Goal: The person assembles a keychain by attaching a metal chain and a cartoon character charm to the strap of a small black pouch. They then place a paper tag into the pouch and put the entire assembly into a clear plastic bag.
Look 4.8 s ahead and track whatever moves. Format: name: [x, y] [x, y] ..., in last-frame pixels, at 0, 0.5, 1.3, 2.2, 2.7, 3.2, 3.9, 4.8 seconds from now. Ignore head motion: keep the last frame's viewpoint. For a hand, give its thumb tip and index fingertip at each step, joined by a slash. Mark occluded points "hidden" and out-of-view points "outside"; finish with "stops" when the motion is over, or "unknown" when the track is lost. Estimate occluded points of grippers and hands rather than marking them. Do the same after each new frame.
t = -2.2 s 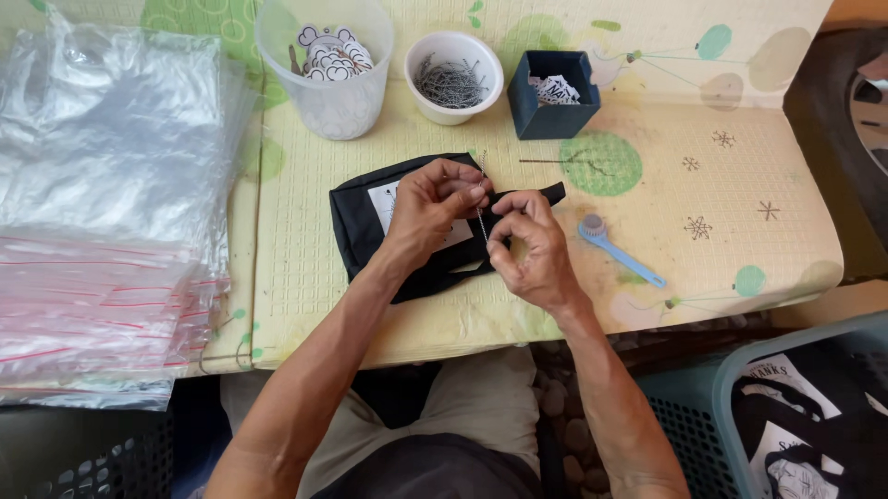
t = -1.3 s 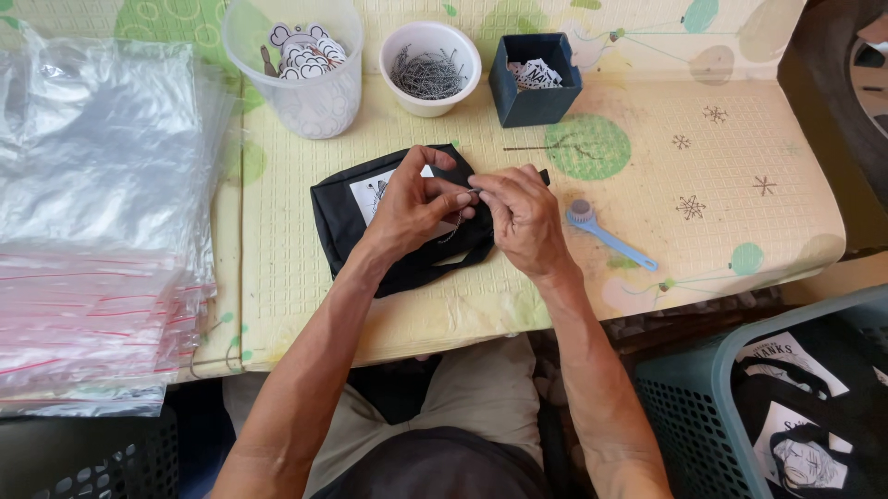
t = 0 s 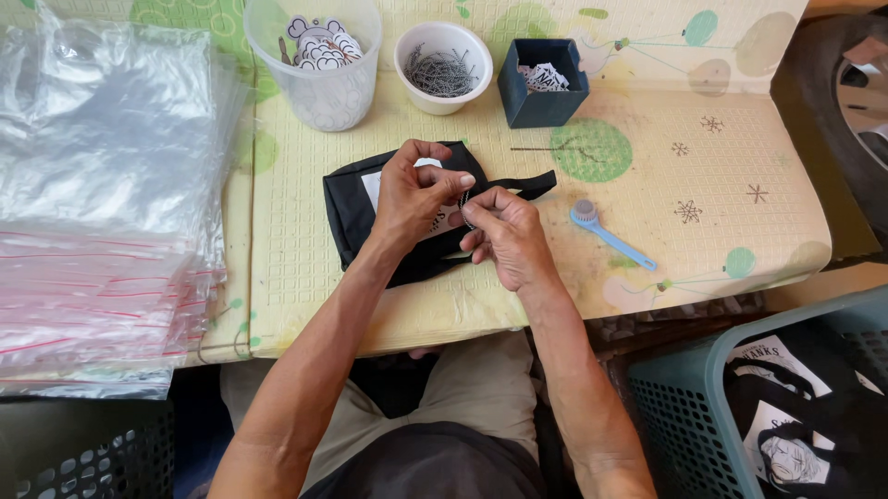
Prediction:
small metal ball chain: [465, 205] [462, 206] [463, 194] [488, 204] [528, 228] [520, 227] [498, 231] [491, 231]
left hand: [473, 178]/[448, 158] [472, 177]/[450, 162] [470, 175]/[453, 170] [483, 188]/[472, 184] [491, 237]/[497, 212] [484, 229]/[493, 216] stops
right hand: [463, 204]/[465, 207] [464, 213]/[463, 209] [449, 201]/[463, 189] [496, 202]/[492, 205] [534, 229]/[532, 232] [518, 223]/[518, 223] [501, 232]/[500, 231] [492, 238]/[495, 238]

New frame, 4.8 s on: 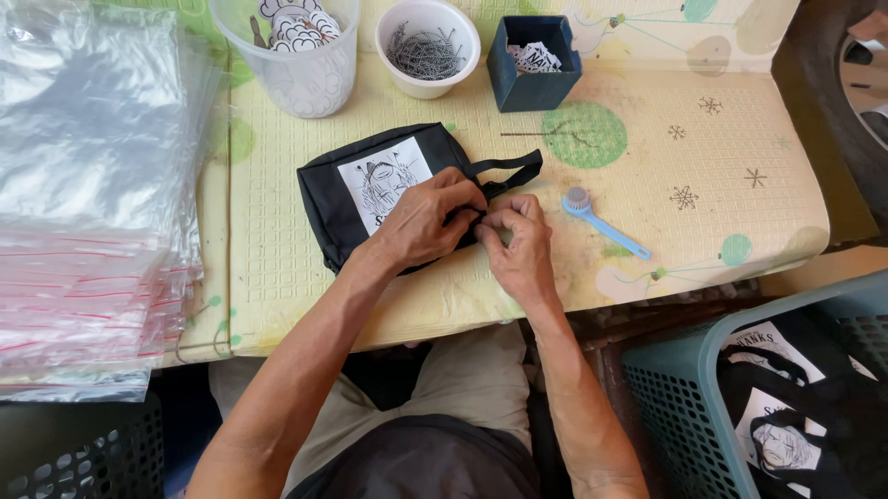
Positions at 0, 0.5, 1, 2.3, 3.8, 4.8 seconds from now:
small metal ball chain: [479, 222] [483, 216] [482, 215] [475, 201] stops
left hand: [471, 214]/[481, 209] [472, 220]/[476, 219] [476, 212]/[478, 216] [471, 195]/[463, 197] [324, 9]/outside outside
right hand: [480, 228]/[483, 228] [483, 224]/[487, 225] [475, 222]/[482, 222] [475, 211]/[473, 208] [474, 208]/[471, 217] [473, 207]/[471, 215]

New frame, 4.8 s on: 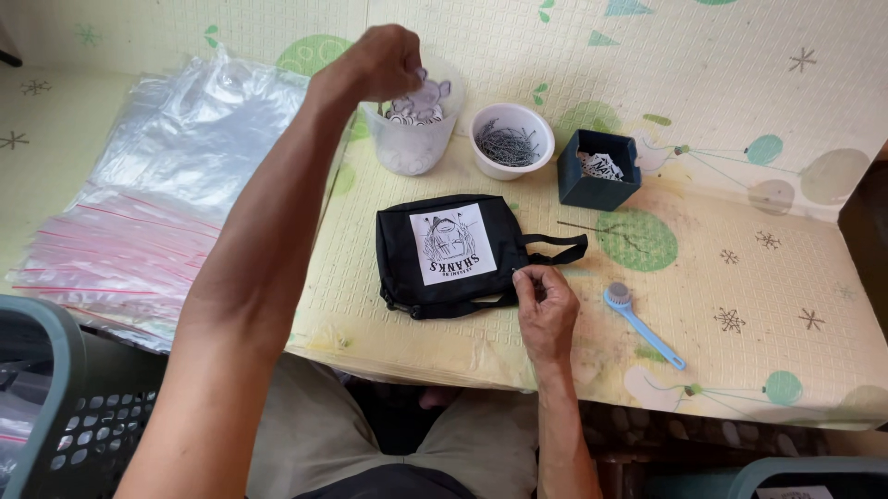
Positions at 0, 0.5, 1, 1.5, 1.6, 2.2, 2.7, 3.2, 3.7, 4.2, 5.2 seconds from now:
flat cartoon character charm: [423, 97] [472, 235] [494, 248] [489, 267] [494, 265] [497, 252] [510, 258] [517, 266] [520, 267] [520, 267] [511, 280]
left hand: [408, 84]/[412, 79] [467, 201]/[479, 196] [484, 256]/[490, 227] [515, 242]/[485, 245] [507, 309]/[487, 256] [496, 257]/[482, 261] [505, 263]/[486, 272] [514, 272]/[496, 279] [516, 276]/[502, 282] [510, 276]/[503, 276] [517, 265]/[515, 267]

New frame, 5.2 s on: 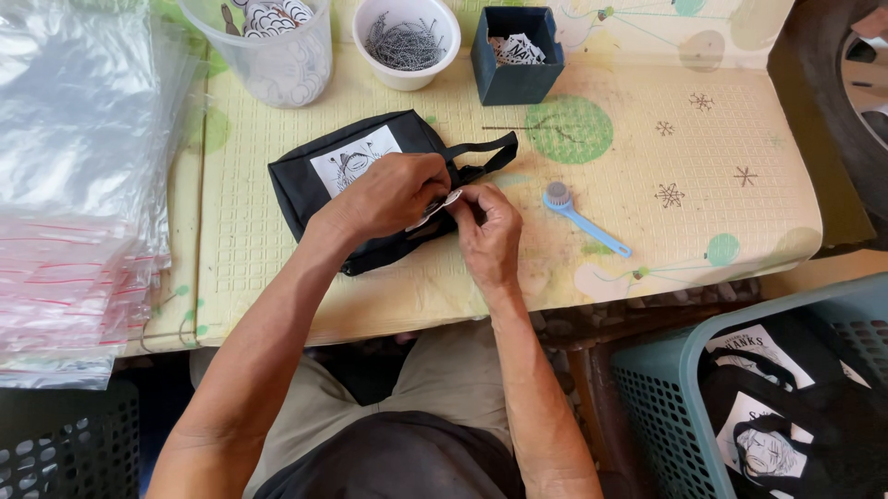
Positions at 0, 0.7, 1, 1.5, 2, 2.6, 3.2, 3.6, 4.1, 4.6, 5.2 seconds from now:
flat cartoon character charm: [438, 207] [439, 206] [436, 204] [436, 200] [435, 210] [438, 232] [446, 229] [433, 234] stops
left hand: [441, 188]/[440, 191] [437, 187]/[436, 192] [444, 208]/[447, 199] [428, 219]/[435, 217] [435, 194]/[442, 165] [429, 205]/[446, 199] [448, 210]/[446, 214] [437, 205]/[440, 210] [444, 206]/[436, 199] [442, 218]/[441, 169] [444, 217]/[445, 171]
right hand: [449, 196]/[449, 200] [448, 196]/[447, 199] [450, 193]/[448, 199] [450, 198]/[446, 198] [449, 199]/[446, 198] [465, 212]/[457, 203] [459, 208]/[457, 199] [441, 220]/[444, 213] [449, 213]/[444, 210] stops

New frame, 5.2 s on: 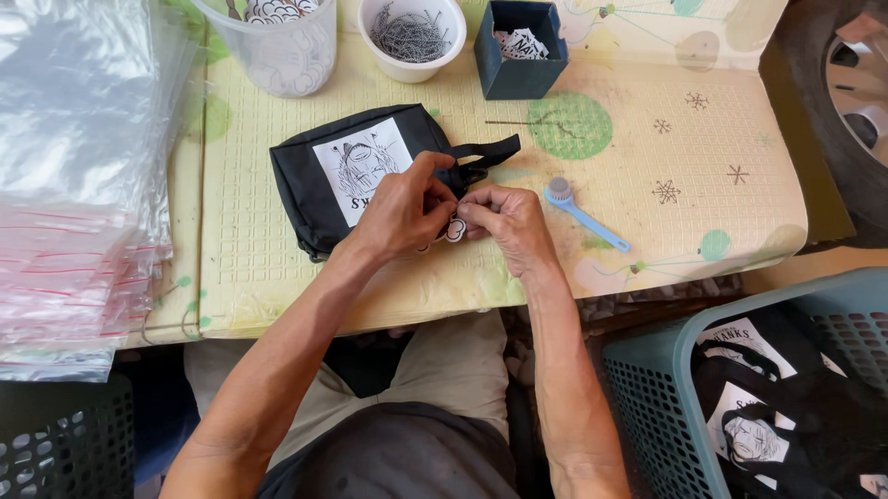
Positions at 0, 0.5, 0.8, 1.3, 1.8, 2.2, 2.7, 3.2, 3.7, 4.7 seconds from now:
left hand: [450, 210]/[453, 165] [448, 213]/[450, 181] [445, 211]/[448, 180] [445, 211]/[449, 181] [448, 212]/[452, 174] [446, 212]/[450, 175] [442, 203]/[453, 192] [449, 217]/[457, 197] [451, 214]/[458, 189] [446, 211]/[455, 183]

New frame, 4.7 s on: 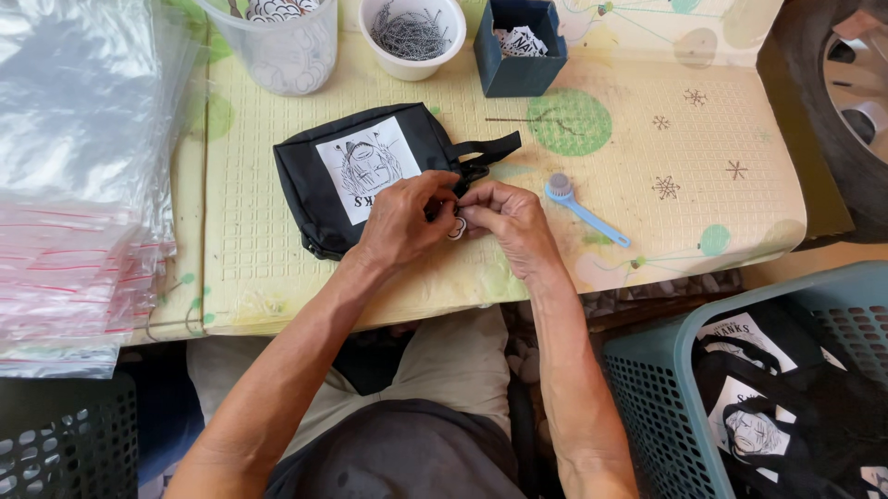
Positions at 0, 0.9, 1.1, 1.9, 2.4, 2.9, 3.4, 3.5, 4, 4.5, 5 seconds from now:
left hand: [448, 207]/[457, 179] [447, 205]/[450, 181] [445, 202]/[448, 180] [442, 207]/[446, 193] [448, 209]/[445, 194] [440, 205]/[441, 183] [439, 206]/[440, 186] [440, 209]/[444, 190] stops
right hand: [461, 210]/[459, 198] [465, 204]/[463, 197] [459, 203]/[458, 199] [462, 212]/[458, 209] [462, 206]/[462, 209] [460, 208]/[461, 215] [464, 215]/[462, 220] [464, 214]/[462, 219] [463, 215]/[458, 217] [473, 203]/[466, 201] [463, 215]/[476, 194]

